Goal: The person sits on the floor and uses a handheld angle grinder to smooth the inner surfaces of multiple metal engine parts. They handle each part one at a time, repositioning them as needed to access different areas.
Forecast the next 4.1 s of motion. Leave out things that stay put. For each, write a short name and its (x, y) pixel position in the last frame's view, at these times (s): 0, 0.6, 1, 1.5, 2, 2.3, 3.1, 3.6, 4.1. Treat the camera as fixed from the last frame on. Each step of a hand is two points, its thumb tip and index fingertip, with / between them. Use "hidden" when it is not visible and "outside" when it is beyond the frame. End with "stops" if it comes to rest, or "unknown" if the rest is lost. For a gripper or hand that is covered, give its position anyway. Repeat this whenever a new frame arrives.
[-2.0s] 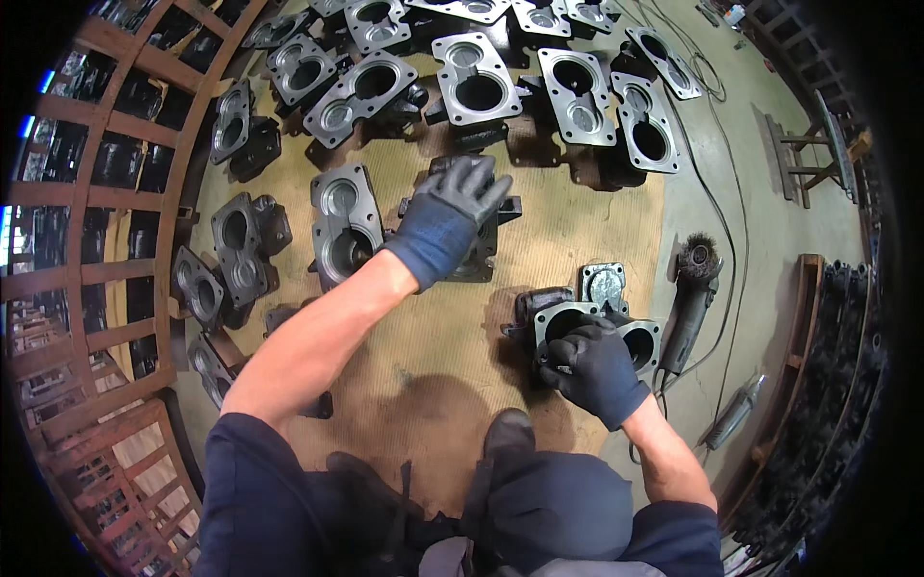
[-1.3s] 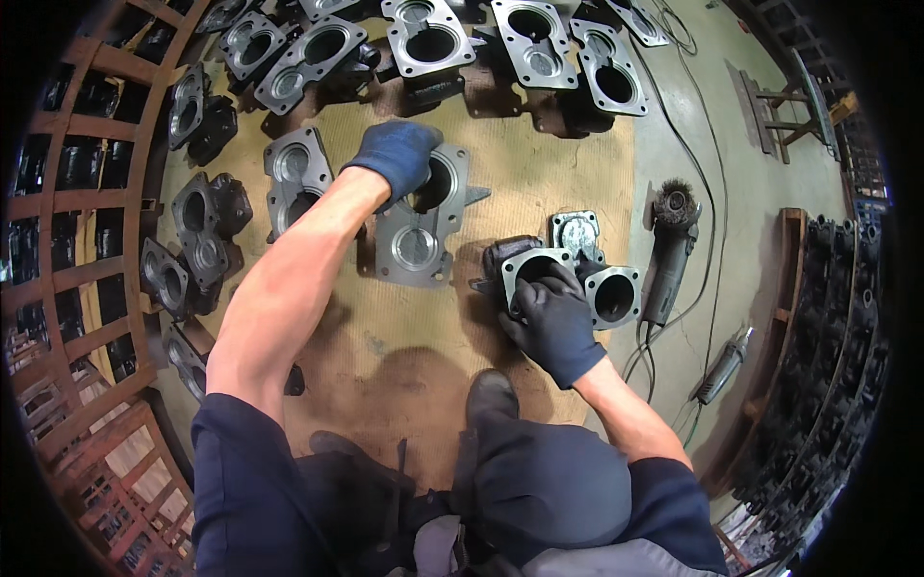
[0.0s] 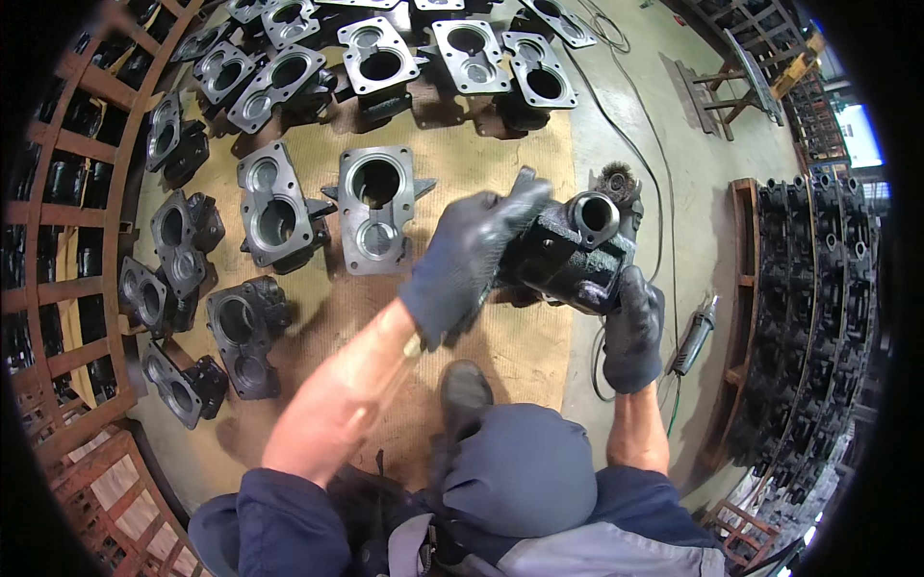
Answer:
black metal casting with machined two-bore flange: (556, 252) (502, 216) (510, 195) (466, 208) (466, 214) (465, 216) (479, 210) stops
black metal casting with notched two-bore flange: (549, 254) (549, 254) (547, 258) (552, 255) (549, 252) (546, 255) (588, 244) (547, 179) (576, 200)
left hand: (533, 208)/(547, 208) (505, 269)/(508, 256) (481, 235)/(477, 235) (476, 257)/(479, 260) (494, 270)/(499, 253) (459, 266)/(464, 256) (600, 221)/(570, 196) (597, 207)/(576, 164) (585, 262)/(581, 229)
right hand: (626, 270)/(590, 273) (575, 305)/(580, 294) (566, 265)/(572, 253) (575, 260)/(583, 246) (530, 271)/(552, 275) (538, 263)/(559, 270) (619, 260)/(602, 251) (566, 206)/(555, 200) (611, 229)/(596, 227)

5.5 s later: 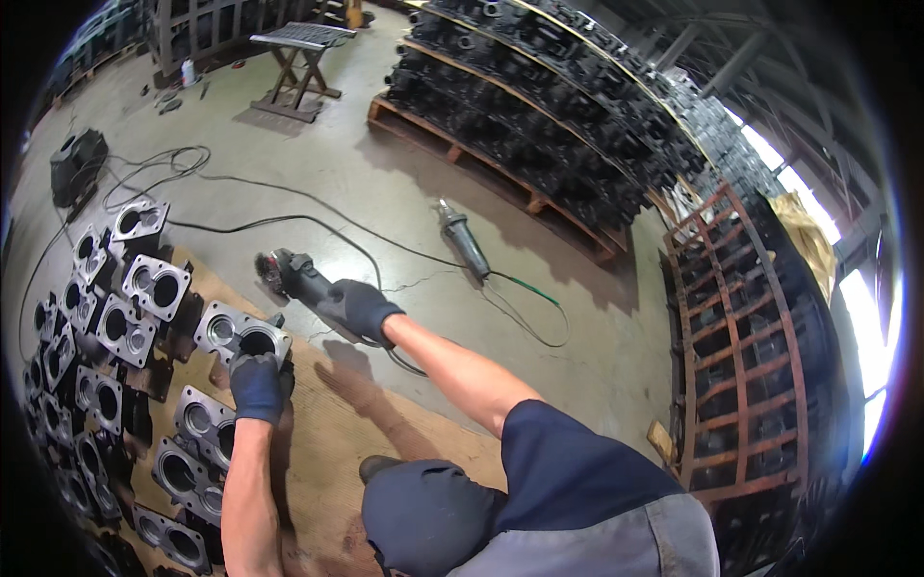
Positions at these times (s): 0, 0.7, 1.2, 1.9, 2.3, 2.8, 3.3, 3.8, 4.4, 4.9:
angle grinder with wire brush: (315, 291) (311, 294) (333, 306) (318, 289) (325, 297) (330, 300) (344, 314) (355, 331) (350, 334) (350, 354)
left hand: (284, 372)/(272, 368) (345, 392)/(334, 386) (378, 331)/(359, 335) (399, 330)/(377, 322) (405, 328)/(364, 322) (423, 333)/(374, 326) (431, 342)/(412, 330) (434, 333)/(419, 323) (435, 339)/(424, 334) (451, 357)/(431, 343)
right hand: (325, 308)/(332, 297) (319, 311)/(330, 297) (342, 325)/(345, 320) (309, 288)/(313, 289) (321, 310)/(327, 294) (325, 317)/(335, 293) (339, 334)/(336, 324) (363, 353)/(356, 331) (358, 356)/(352, 336) (361, 379)/(354, 348)

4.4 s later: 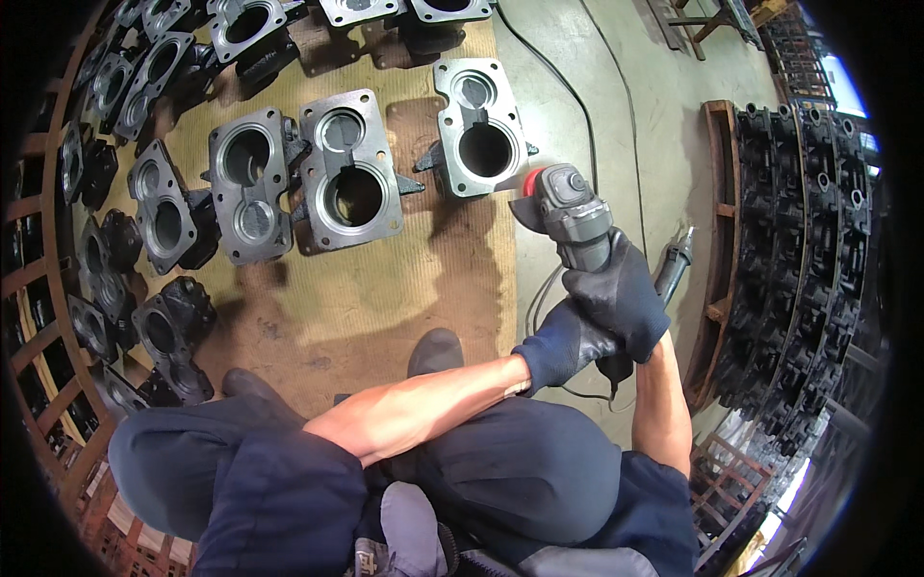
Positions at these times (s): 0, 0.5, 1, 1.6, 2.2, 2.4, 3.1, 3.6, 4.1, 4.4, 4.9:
angle grinder with wire brush: (583, 247) (559, 257) (557, 242) (542, 252) (534, 233) (527, 197) (527, 161) (524, 234) (532, 251) (578, 232) (581, 203)
left hand: (625, 339)/(620, 321) (610, 360)/(608, 327) (616, 340)/(614, 302) (603, 347)/(599, 310) (598, 336)/(593, 306) (589, 306)/(585, 263) (596, 265)/(593, 240) (595, 337)/(587, 294) (589, 350)/(586, 321) (609, 342)/(612, 313) (616, 306)/(617, 282)
right hand: (571, 274)/(578, 248) (552, 294)/(567, 257) (554, 282)/(564, 245) (539, 286)/(555, 251) (531, 266)/(545, 233) (524, 229)/(540, 197) (528, 193)/(539, 168) (524, 271)/(538, 239) (530, 287)/(543, 251) (570, 264)/(577, 239) (570, 232)/(575, 209)

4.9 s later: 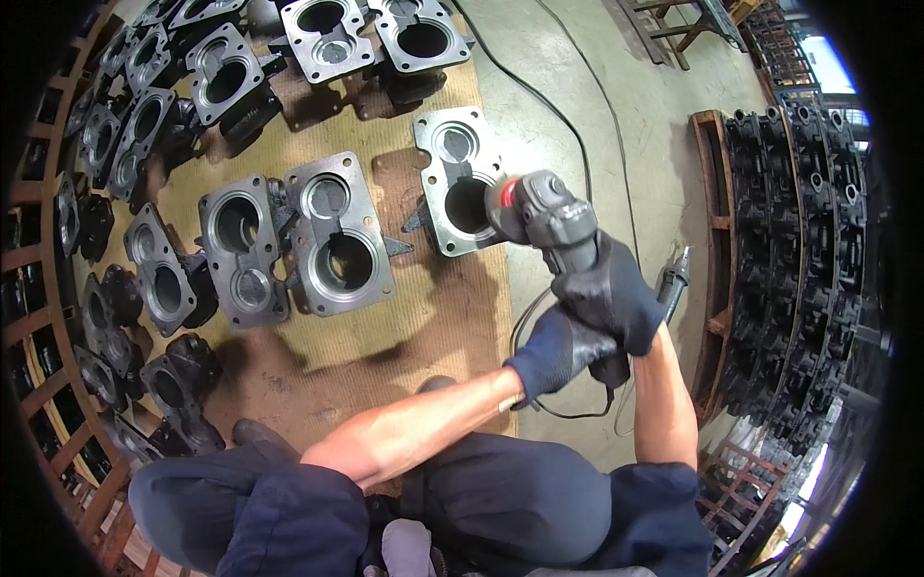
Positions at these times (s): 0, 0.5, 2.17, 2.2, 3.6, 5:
angle grinder with wire brush: (572, 248) (575, 211) (583, 237) (574, 228) (560, 216) (519, 159)
left hand: (612, 347)/(612, 322) (620, 307)/(616, 293) (622, 327)/(618, 311) (620, 320)/(617, 306) (604, 312)/(606, 291) (592, 240)/(590, 225)
right hand: (562, 282)/(566, 255) (565, 247)/(572, 218) (568, 266)/(577, 238) (567, 260)/(575, 232) (553, 249)/(560, 226) (518, 188)/(520, 166)

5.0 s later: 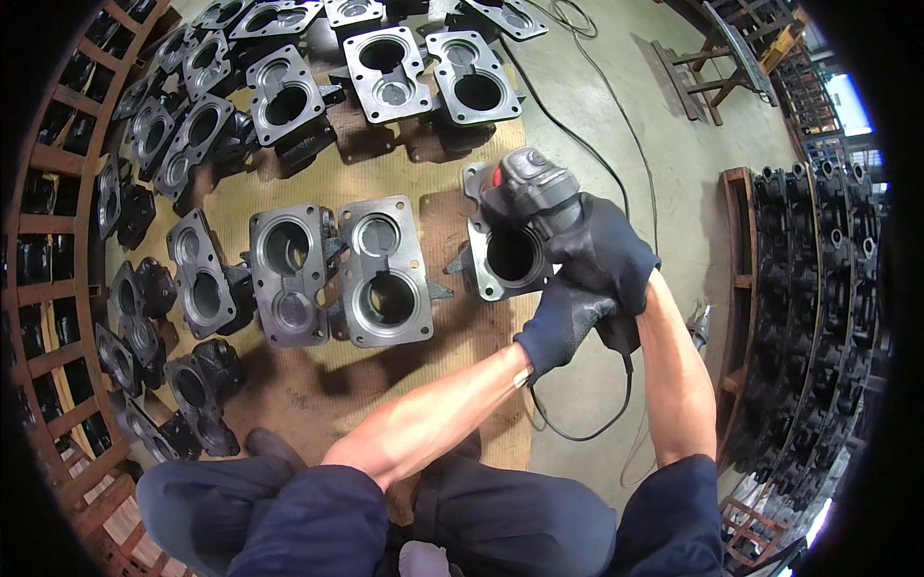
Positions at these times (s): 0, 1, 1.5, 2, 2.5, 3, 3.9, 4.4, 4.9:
angle grinder with wire brush: (557, 219) (544, 213) (541, 218) (539, 220) (527, 250) (536, 232) (537, 222) (551, 208) (557, 193)
left hand: (617, 301)/(616, 287) (610, 295)/(601, 268) (607, 303)/(597, 271) (606, 303)/(601, 279) (608, 324)/(594, 297) (610, 305)/(601, 278) (606, 294)/(602, 275) (621, 283)/(612, 256) (626, 262)/(624, 244)
right hand: (554, 248)/(557, 225) (542, 249)/(543, 224) (534, 253)/(535, 226) (535, 255)/(537, 230) (524, 285)/(528, 252) (535, 262)/(537, 232) (538, 252)/(541, 225) (550, 245)/(557, 214) (561, 231)/(566, 196)

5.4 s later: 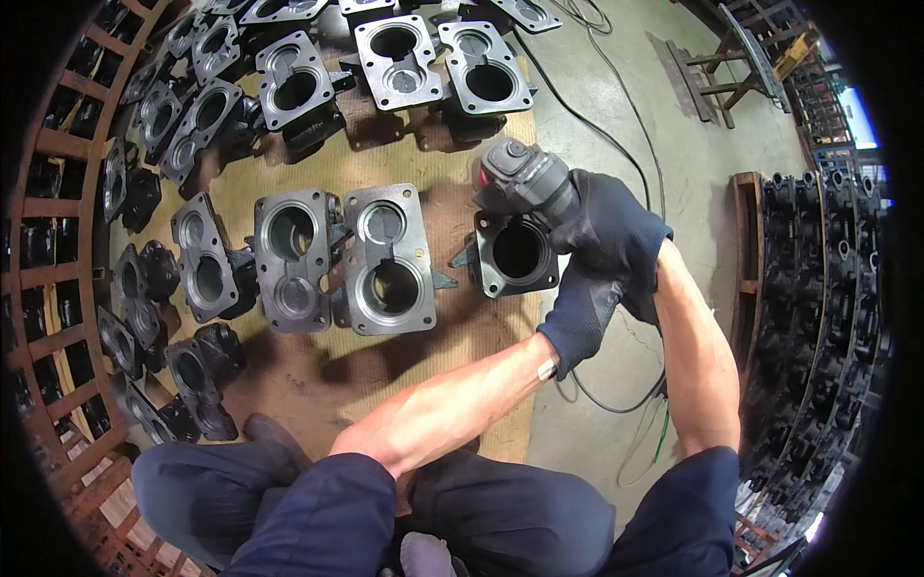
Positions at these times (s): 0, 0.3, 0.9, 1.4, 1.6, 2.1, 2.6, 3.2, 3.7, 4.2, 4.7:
angle grinder with wire brush: (557, 203) (572, 206) (559, 302) (551, 200) (544, 251) (544, 200) (544, 322) (595, 233) (586, 349) (580, 211) (588, 337)
left hand: (626, 266)/(619, 245) (627, 288)/(623, 273) (614, 391)/(605, 345) (607, 291)/(605, 275) (601, 343)/(597, 306) (599, 287)/(599, 278) (590, 413)/(587, 378) (631, 329)/(631, 301) (612, 438)/(612, 417) (618, 300)/(621, 289) (606, 433)/(610, 403)
right hand: (559, 240)/(562, 208) (566, 242)/(569, 218) (551, 333)/(564, 298) (543, 232)/(549, 211) (538, 281)/(545, 255) (537, 234)/(545, 208) (537, 355)/(557, 319) (581, 267)/(586, 242) (574, 375)/(586, 345) (567, 237)/(575, 219) (575, 363)/(585, 334)

